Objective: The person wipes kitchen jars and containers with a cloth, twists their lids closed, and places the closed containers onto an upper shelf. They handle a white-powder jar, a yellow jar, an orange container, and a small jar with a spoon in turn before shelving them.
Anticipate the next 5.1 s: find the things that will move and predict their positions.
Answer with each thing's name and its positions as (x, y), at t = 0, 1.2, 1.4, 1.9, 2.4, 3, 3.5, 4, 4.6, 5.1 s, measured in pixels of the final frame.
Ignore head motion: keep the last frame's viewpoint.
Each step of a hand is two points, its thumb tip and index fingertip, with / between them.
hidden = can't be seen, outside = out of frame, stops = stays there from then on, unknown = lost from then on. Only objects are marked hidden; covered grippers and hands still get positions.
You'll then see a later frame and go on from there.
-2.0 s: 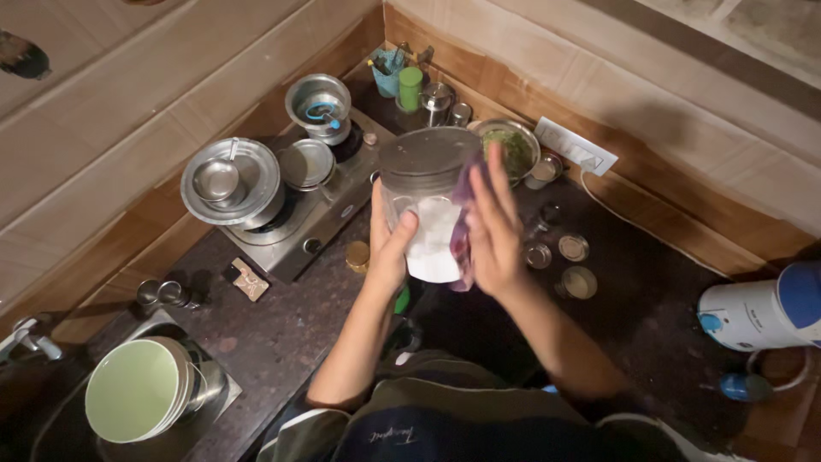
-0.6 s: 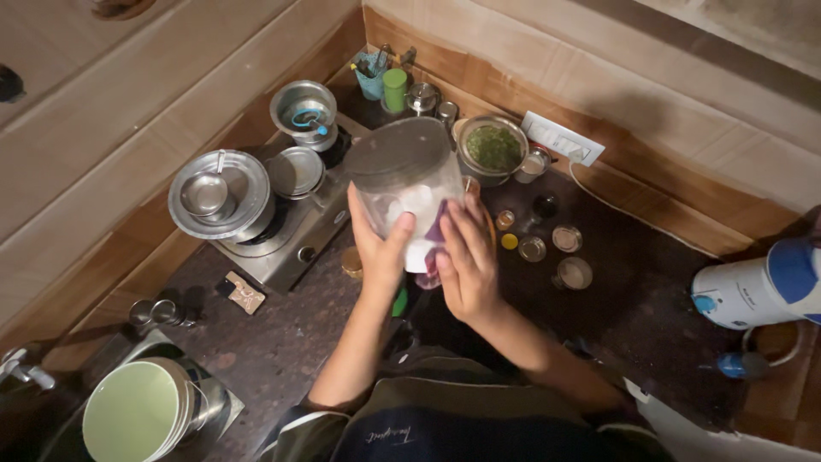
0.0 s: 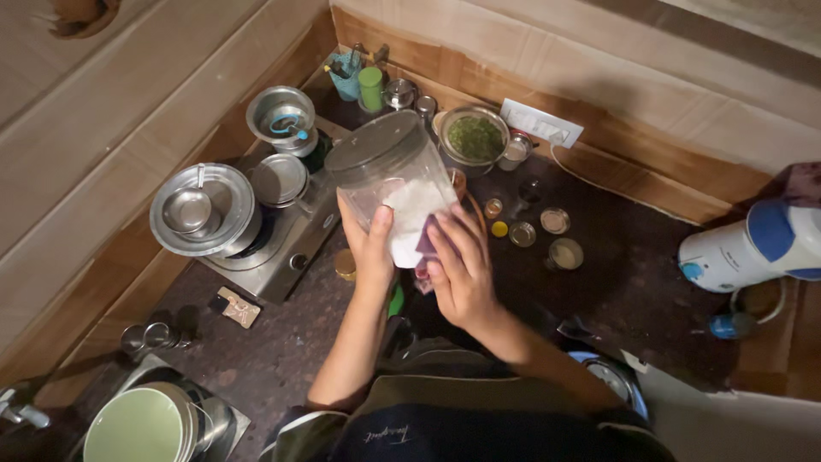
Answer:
clear jar of white powder with grey lid: (395, 186) (478, 196) (485, 200) (472, 206) (447, 196) (453, 196) (487, 190) (477, 181) (476, 197) (479, 189)
purple-pink wiping cloth: (428, 246) (514, 272) (525, 270) (515, 275) (495, 254) (500, 231) (515, 266) (521, 227) (506, 212) (537, 216)
left hand: (385, 210)/(349, 174) (484, 232)/(428, 163) (492, 235)/(433, 167) (481, 238)/(427, 178) (450, 226)/(400, 169) (458, 224)/(414, 167) (474, 220)/(442, 161) (486, 210)/(443, 155) (476, 226)/(440, 171) (457, 211)/(435, 153)
right hand: (431, 260)/(431, 223) (534, 235)/(536, 216) (541, 240)/(538, 212) (528, 236)/(526, 226) (508, 220)/(506, 203) (511, 205)/(509, 186) (549, 187)/(546, 178) (504, 255)/(512, 212) (512, 247)/(524, 209) (534, 239)/(549, 192)

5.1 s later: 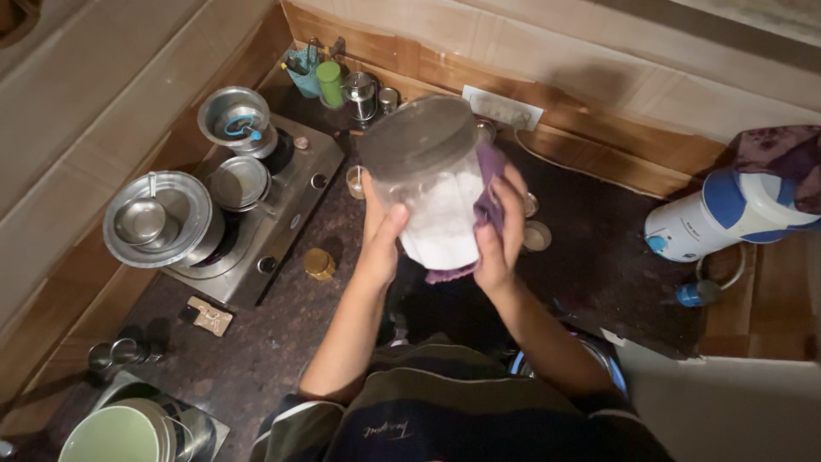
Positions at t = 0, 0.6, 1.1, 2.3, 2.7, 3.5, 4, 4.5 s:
clear jar of white powder with grey lid: (426, 182) (410, 175) (411, 177) (410, 197) (410, 198) (438, 200) (396, 177) (405, 194)
purple-pink wiping cloth: (486, 205) (445, 183) (437, 218) (460, 212) (463, 257) (476, 247) (475, 185) (404, 233)
left hand: (402, 207)/(381, 149) (428, 205)/(380, 150) (412, 204)/(377, 156) (435, 234)/(375, 172) (397, 226)/(368, 169) (452, 254)/(391, 169) (419, 221)/(347, 163) (420, 242)/(363, 177)
right hand: (485, 228)/(496, 180) (449, 194)/(458, 141) (439, 245)/(438, 210) (459, 229)/(471, 178) (471, 250)/(481, 206) (462, 154)/(440, 154) (507, 169)/(493, 159) (416, 237)/(384, 218)

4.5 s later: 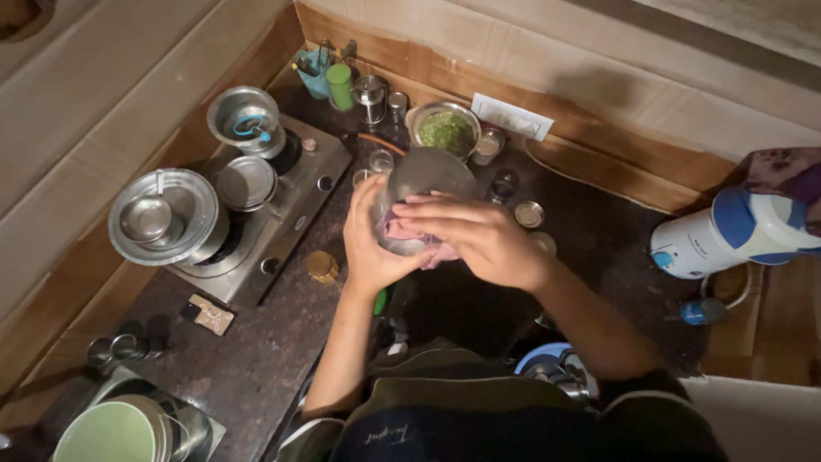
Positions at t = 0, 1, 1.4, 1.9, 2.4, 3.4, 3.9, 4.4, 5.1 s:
clear jar of white powder with grey lid: (423, 199) (437, 228) (431, 235) (421, 227) (405, 228) (367, 217) (306, 213) (271, 254) (414, 170)
purple-pink wiping cloth: (423, 239) (481, 256) (464, 265) (490, 287) (452, 237) (421, 238) (414, 227) (342, 232) (358, 234)
left hand: (435, 248)/(382, 181) (458, 268)/(414, 205) (449, 275)/(408, 208) (440, 265)/(386, 211) (428, 268)/(370, 209) (396, 255)/(335, 194) (331, 241)/(264, 209) (298, 268)/(237, 267) (411, 200)/(385, 149)
right hand: (435, 243)/(404, 223) (488, 199)/(470, 177) (467, 214)/(441, 196) (492, 252)/(472, 246) (442, 209)/(429, 186) (404, 211)/(374, 196) (387, 194)/(388, 183) (342, 209)/(339, 199) (446, 222)/(448, 158)

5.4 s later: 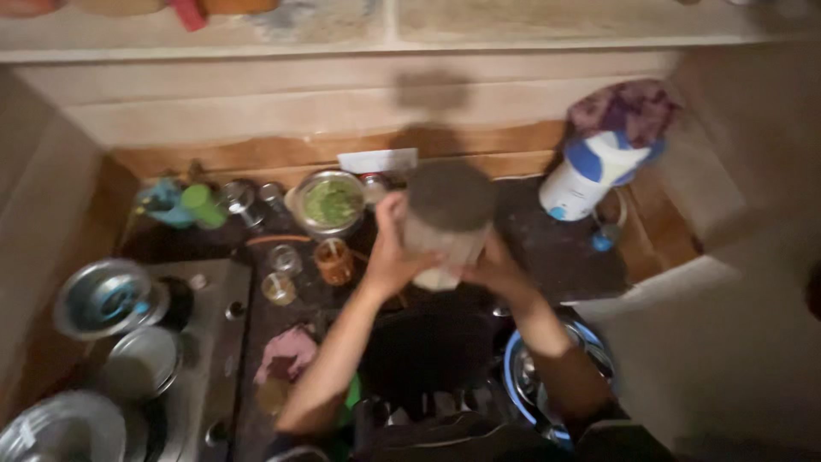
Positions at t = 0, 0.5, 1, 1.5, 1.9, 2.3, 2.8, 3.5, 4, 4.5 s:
clear jar of white powder with grey lid: (446, 221) outside outside outside outside stops
purple-pink wiping cloth: (287, 354) (287, 354) (287, 354) (287, 354) (287, 354) (287, 354) (287, 354) (321, 353) (311, 353) (368, 290)
yellow jar with brown lid: (272, 395) (272, 395) (272, 395) (272, 395) (272, 395) (272, 395) (272, 395) (285, 400) (310, 370) (337, 298)
left hand: (446, 256)/(404, 189) (467, 49)/(470, 30) (460, 38)/(463, 42) (460, 39)/(462, 43) (450, 67)/(448, 48) (343, 317)/(346, 323) (297, 411)/(269, 435) (296, 387)/(259, 409) (320, 362)/(262, 353) (358, 319)/(302, 291)
right hand: (452, 268)/(459, 213) (544, 8)/outside outside outside (511, 63)/(524, 48) (360, 295)/(361, 294) (311, 357)/(318, 352) (295, 346)/(292, 344) (303, 358)/(283, 352) (367, 299)/(349, 281)

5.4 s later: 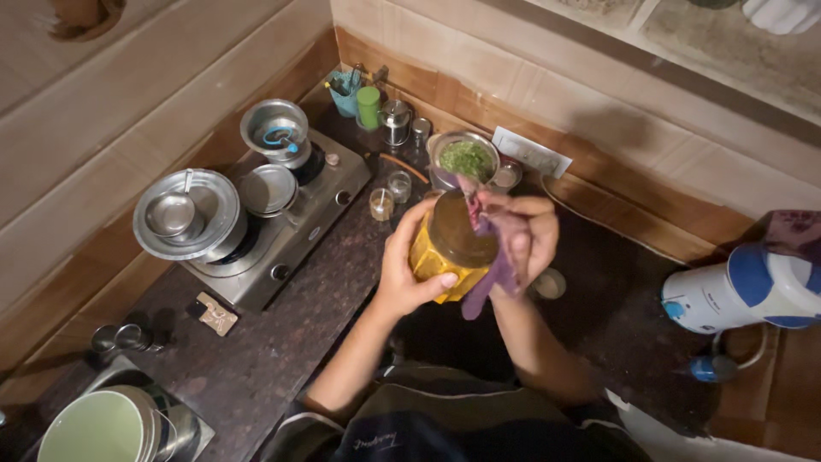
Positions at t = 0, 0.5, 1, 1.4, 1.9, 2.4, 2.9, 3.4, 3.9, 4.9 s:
purple-pink wiping cloth: (494, 250) (438, 230) (428, 225) (430, 179) (428, 206) (438, 218) (420, 249) (429, 238) (419, 211) (462, 234)
yellow jar with brown lid: (452, 246) (413, 196) (399, 176) (394, 172) (395, 184) (403, 176) (382, 175) (392, 172) (390, 175) (432, 183)
left hand: (455, 277)/(440, 202) (410, 210)/(392, 166) (371, 178)/(372, 148) (382, 185)/(366, 136) (383, 187)/(369, 146) (359, 170)/(378, 134) (364, 172)/(350, 143) (353, 175)/(348, 141) (401, 185)/(374, 146) (430, 212)/(400, 132)
right hand: (522, 242)/(512, 214) (440, 240)/(453, 191) (433, 230)/(431, 181) (429, 186)/(443, 130) (433, 213)/(436, 165) (455, 193)/(443, 152) (428, 234)/(426, 207) (436, 220)/(435, 185) (428, 204)/(433, 156) (480, 158)/(443, 142)

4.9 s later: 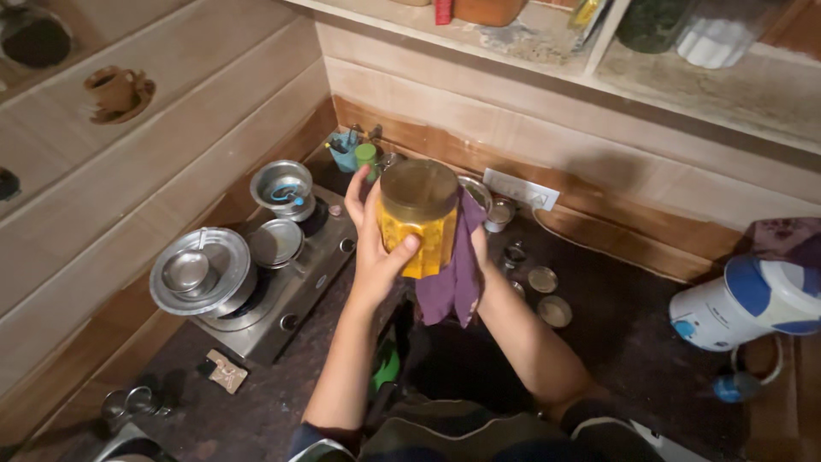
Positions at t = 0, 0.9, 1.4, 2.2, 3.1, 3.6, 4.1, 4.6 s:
purple-pink wiping cloth: (455, 267) (467, 257) (476, 267) (742, 262) outside outside (793, 42) (820, 50)
yellow jar with brown lid: (418, 218) (425, 215) (415, 189) (770, 159) outside outside stops
left hand: (416, 240)/(387, 177) (444, 232)/(402, 183) (442, 210)/(383, 172) (738, 138)/(744, 108) (682, 97)/(678, 97) (680, 101)/(676, 105) (683, 99)/(686, 90) (673, 102)/(675, 105)
right hand: (460, 194)/(427, 183) (460, 189)/(432, 175) (469, 222)/(446, 209) (717, 195)/(776, 165) outside outside (712, 2)/outside outside

